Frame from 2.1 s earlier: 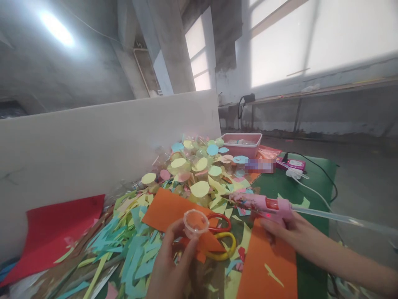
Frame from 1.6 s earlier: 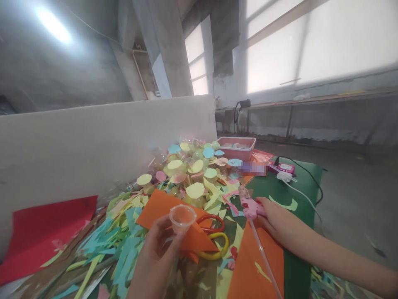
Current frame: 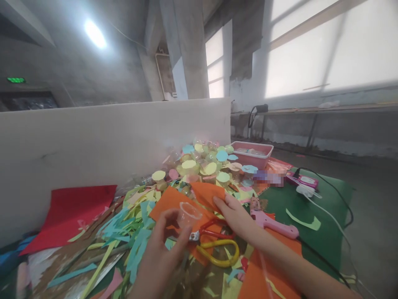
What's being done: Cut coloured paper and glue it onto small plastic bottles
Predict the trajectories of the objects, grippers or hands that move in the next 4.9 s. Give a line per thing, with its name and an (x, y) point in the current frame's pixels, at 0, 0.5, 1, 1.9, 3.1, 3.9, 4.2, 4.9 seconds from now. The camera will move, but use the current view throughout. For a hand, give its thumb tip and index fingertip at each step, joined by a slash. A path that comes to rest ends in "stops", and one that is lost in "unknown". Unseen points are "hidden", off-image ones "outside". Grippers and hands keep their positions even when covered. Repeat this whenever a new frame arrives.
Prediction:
small clear plastic bottle: (188, 217) (192, 224) (192, 227) (187, 225) (167, 213) (183, 217) (186, 250) hidden
small orange paper piece: (208, 195) (199, 212) (193, 218) (192, 217) (185, 207) (193, 214) (205, 278) hidden
left hand: (189, 221)/(183, 215) (197, 226)/(189, 220) (197, 226)/(190, 223) (195, 225)/(187, 219) (169, 219)/(157, 206) (178, 224)/(179, 206) (185, 263)/(186, 236) unknown
right hand: (212, 197)/(207, 203) (204, 210)/(191, 204) (202, 228)/(189, 205) (246, 191)/(226, 175) (209, 249)/(210, 234) (209, 207)/(197, 214) (215, 203)/(204, 216) (217, 200)/(212, 215)

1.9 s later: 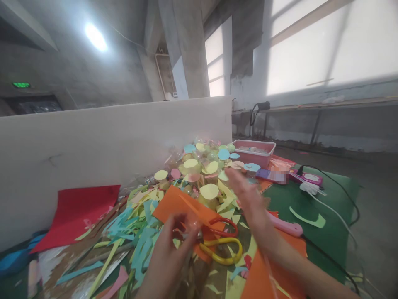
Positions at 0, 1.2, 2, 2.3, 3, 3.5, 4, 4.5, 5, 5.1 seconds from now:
small clear plastic bottle: (190, 223) (170, 211) (185, 214) (189, 247) hidden hidden (179, 198) (166, 186) (168, 191) (171, 191)
small orange paper piece: (195, 214) (185, 205) (194, 211) (205, 268) hidden hidden (185, 198) (166, 184) (168, 190) (172, 191)
scissors with red and yellow handles: (215, 241) (215, 241) (215, 241) (215, 241) (215, 241) (215, 241) (207, 231) (213, 225) (215, 212) (216, 213)
left hand: (197, 223)/(190, 217) (172, 216)/(160, 204) (181, 221)/(181, 204) (188, 259)/(189, 234) unknown
right hand: (248, 189)/(228, 173) (212, 247)/(213, 232) (211, 205)/(199, 212) (217, 201)/(206, 214) (220, 198)/(214, 213) (216, 240)/(214, 235) (219, 236)/(214, 226) (203, 234)/(209, 222) (211, 223)/(211, 220) unknown

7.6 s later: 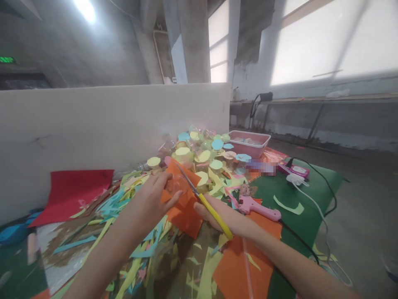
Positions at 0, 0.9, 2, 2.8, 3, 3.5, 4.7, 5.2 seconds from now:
small clear plastic bottle: (176, 186) (177, 187) (178, 185) (177, 184) (175, 183) (175, 182) (176, 180) (178, 171)
small orange paper piece: (180, 183) (178, 184) (179, 183) (176, 183) (174, 183) (174, 182) (175, 180) (177, 170)
scissors with red and yellow handles: (203, 199) (205, 197) (206, 196) (205, 195) (205, 195) (205, 196) (205, 194) (207, 191)
left hand: (179, 189)/(174, 185) (176, 192)/(180, 182) (175, 190)/(181, 179) (172, 189)/(178, 177) (171, 188)/(177, 176) (170, 188)/(176, 175) (171, 187)/(179, 173) (172, 180)/(178, 166)
right hand: (192, 207)/(203, 212) (192, 206)/(207, 210) (195, 200)/(207, 210) (193, 203)/(207, 208) (194, 204)/(207, 208) (193, 203)/(208, 208) (196, 195)/(205, 210) (198, 192)/(202, 208)

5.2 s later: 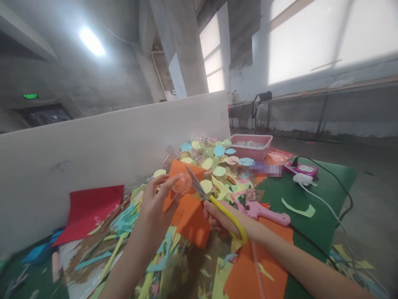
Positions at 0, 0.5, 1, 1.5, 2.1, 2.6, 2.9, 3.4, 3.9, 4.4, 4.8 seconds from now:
small clear plastic bottle: (182, 184) (183, 191) (183, 195) (182, 194) (178, 195) (177, 194) (174, 197) (172, 197) (172, 195) (174, 192) (176, 194)
small orange paper piece: (180, 183) (182, 187) (183, 191) (180, 191) (177, 192) (177, 191) (175, 193) (173, 193) (173, 192) (175, 189) (176, 193)
scissors with red and yellow handles: (211, 200) (211, 203) (211, 203) (210, 203) (209, 205) stops
left hand: (176, 192)/(181, 178) (176, 191)/(178, 175) (175, 196)/(176, 179) (177, 194)/(178, 180) (176, 194)/(176, 182) (177, 194)/(175, 180) (174, 199)/(174, 184) (168, 196)/(167, 182) (169, 197)/(169, 180) (172, 191)/(170, 180) (174, 195)/(172, 183)
right hand: (202, 202)/(208, 217) (201, 205)/(209, 221) (201, 206)/(207, 222) (199, 208)/(209, 222) (196, 216)/(213, 220) (197, 216)/(214, 220) (198, 220)/(211, 222) (199, 220)/(215, 224) (198, 221)/(213, 223) (199, 217)/(212, 221) (199, 214)/(210, 222)

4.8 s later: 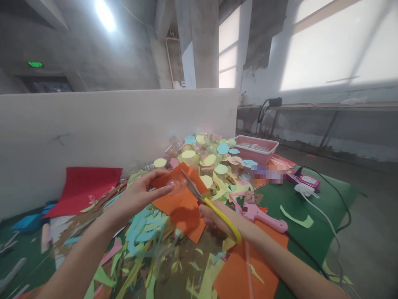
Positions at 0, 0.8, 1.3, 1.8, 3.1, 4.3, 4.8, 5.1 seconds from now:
small orange paper piece: (176, 183) (174, 184) (174, 183) (174, 180) (174, 178) (176, 174) stops
left hand: (175, 184)/(173, 173) (174, 188)/(173, 171) (171, 185)/(170, 168) (171, 180)/(169, 166) (172, 176)/(167, 163) (176, 173)/(168, 170) (177, 177)/(170, 168) (177, 177)/(170, 168)

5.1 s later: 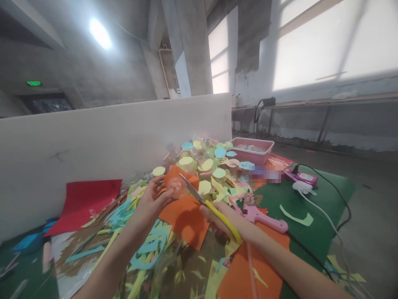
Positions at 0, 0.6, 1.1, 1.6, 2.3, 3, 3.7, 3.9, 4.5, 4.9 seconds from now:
small clear plastic bottle: (177, 189) (178, 191) (178, 190) (178, 196) (172, 198) (172, 190) (174, 194) (174, 196) (173, 195) (170, 194)
small orange paper piece: (177, 183) (178, 186) (179, 187) (179, 193) (173, 196) (172, 189) (174, 194) (174, 195) (174, 194) (171, 193)
left hand: (174, 186)/(168, 177) (175, 188)/(172, 177) (176, 189)/(171, 178) (175, 193)/(174, 178) (169, 193)/(170, 178) (169, 185)/(164, 174) (172, 190)/(169, 177) (173, 192)/(171, 178) (170, 191)/(169, 179) (166, 189)/(165, 178)
right hand: (196, 209)/(211, 221) (197, 211)/(211, 221) (197, 208)/(211, 221) (196, 216)/(211, 220) (197, 216)/(209, 224) (197, 215)/(213, 222) (198, 216)/(210, 223) (197, 215)/(210, 222) (196, 216)/(211, 222) (198, 219)/(210, 222)

